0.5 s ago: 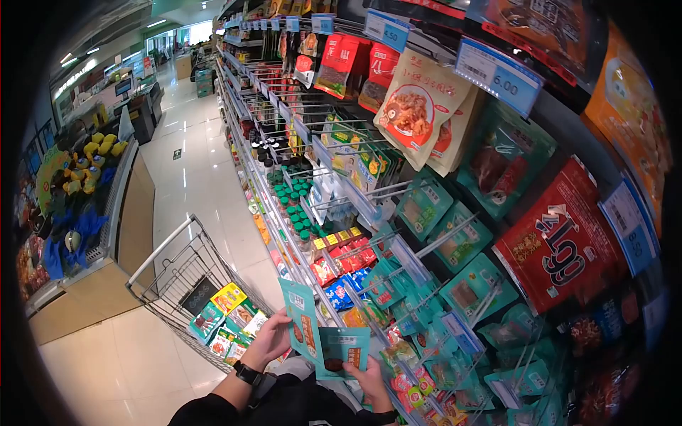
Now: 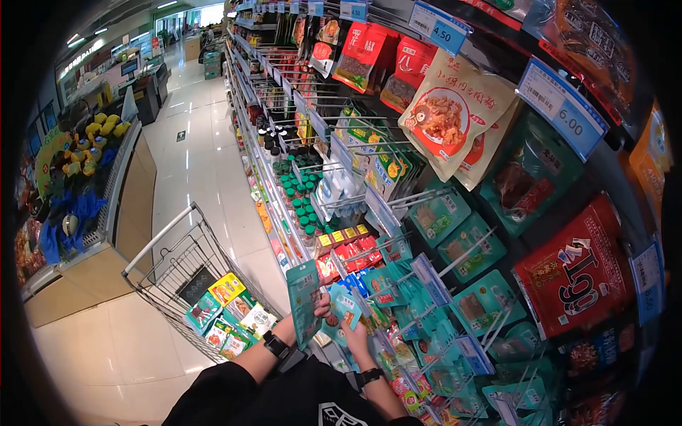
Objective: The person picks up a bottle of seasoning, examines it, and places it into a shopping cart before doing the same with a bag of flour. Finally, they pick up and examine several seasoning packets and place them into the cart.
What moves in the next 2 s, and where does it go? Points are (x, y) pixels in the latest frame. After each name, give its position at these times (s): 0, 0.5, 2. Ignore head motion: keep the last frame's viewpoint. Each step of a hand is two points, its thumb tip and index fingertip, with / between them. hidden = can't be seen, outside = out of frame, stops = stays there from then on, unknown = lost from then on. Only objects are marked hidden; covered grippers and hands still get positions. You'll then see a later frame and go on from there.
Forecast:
teal seasoning packet: (304, 301) (307, 290) (305, 286)
teal seasoning packet: (345, 306) (340, 276) (374, 265)
right hand: (341, 323)/(341, 318) (346, 295)/(347, 293) (372, 273)/(371, 270)

